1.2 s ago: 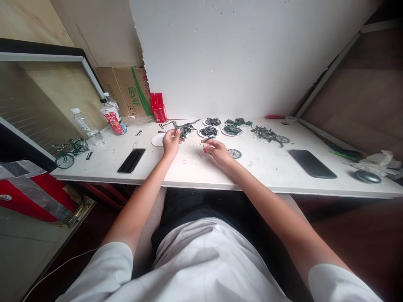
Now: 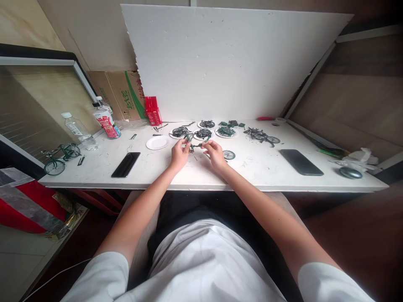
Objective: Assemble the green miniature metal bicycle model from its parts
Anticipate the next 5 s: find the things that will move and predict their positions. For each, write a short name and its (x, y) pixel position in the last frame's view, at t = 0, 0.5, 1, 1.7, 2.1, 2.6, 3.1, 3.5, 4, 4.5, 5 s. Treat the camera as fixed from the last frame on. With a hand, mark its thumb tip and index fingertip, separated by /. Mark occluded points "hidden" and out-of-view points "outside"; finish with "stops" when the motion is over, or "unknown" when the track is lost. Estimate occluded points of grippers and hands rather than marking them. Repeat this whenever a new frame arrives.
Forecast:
right hand: (203, 142)/(206, 146) (197, 152)/(198, 149) (199, 147)/(198, 148) (202, 144)/(202, 145) (201, 144)/(201, 148) (201, 147)/(199, 147) (200, 144)/(201, 148) (200, 146)/(201, 147) (200, 146)/(201, 147) (206, 139)/(206, 143) (205, 141)/(203, 143)

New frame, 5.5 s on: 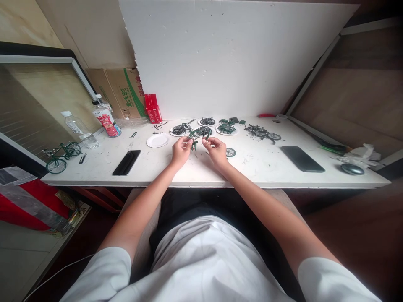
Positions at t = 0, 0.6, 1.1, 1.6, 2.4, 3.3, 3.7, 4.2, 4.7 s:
small green bicycle part: (203, 138) (201, 139) (200, 139) (198, 139) (195, 144) (197, 145) (199, 145) (198, 145) (196, 144)

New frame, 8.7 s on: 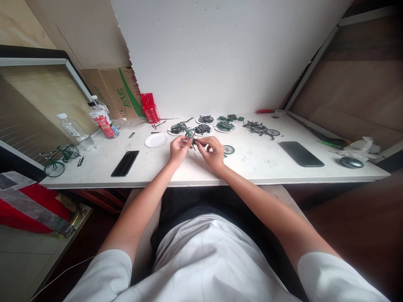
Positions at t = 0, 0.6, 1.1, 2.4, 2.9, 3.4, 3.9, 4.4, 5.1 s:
right hand: (197, 144)/(196, 141) (196, 145)/(194, 141) (197, 144)/(194, 141) (195, 146)/(198, 136) (194, 147)/(194, 141) (194, 145)/(195, 140) (192, 149)/(196, 132) (191, 153)/(195, 133) (193, 151)/(194, 136)

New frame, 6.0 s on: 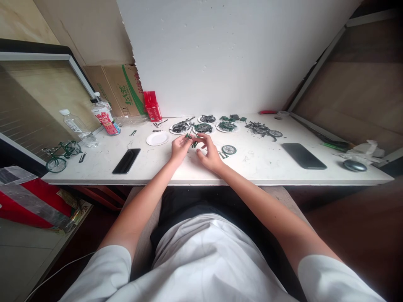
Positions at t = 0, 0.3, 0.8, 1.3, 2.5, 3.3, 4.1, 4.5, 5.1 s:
right hand: (195, 149)/(197, 135) (196, 150)/(197, 135) (195, 149)/(197, 135) (202, 144)/(198, 140) (206, 139)/(207, 142) (203, 144)/(203, 144) stops

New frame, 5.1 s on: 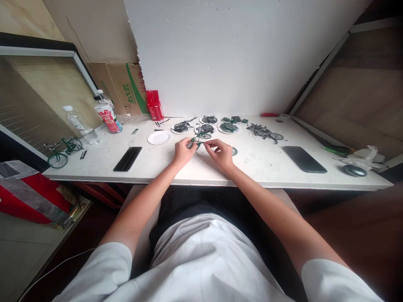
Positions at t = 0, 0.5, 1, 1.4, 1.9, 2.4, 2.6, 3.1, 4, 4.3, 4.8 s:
right hand: (205, 144)/(205, 145) (205, 146)/(203, 145) (205, 144)/(203, 143) (207, 142)/(209, 154) (205, 145)/(206, 148) stops

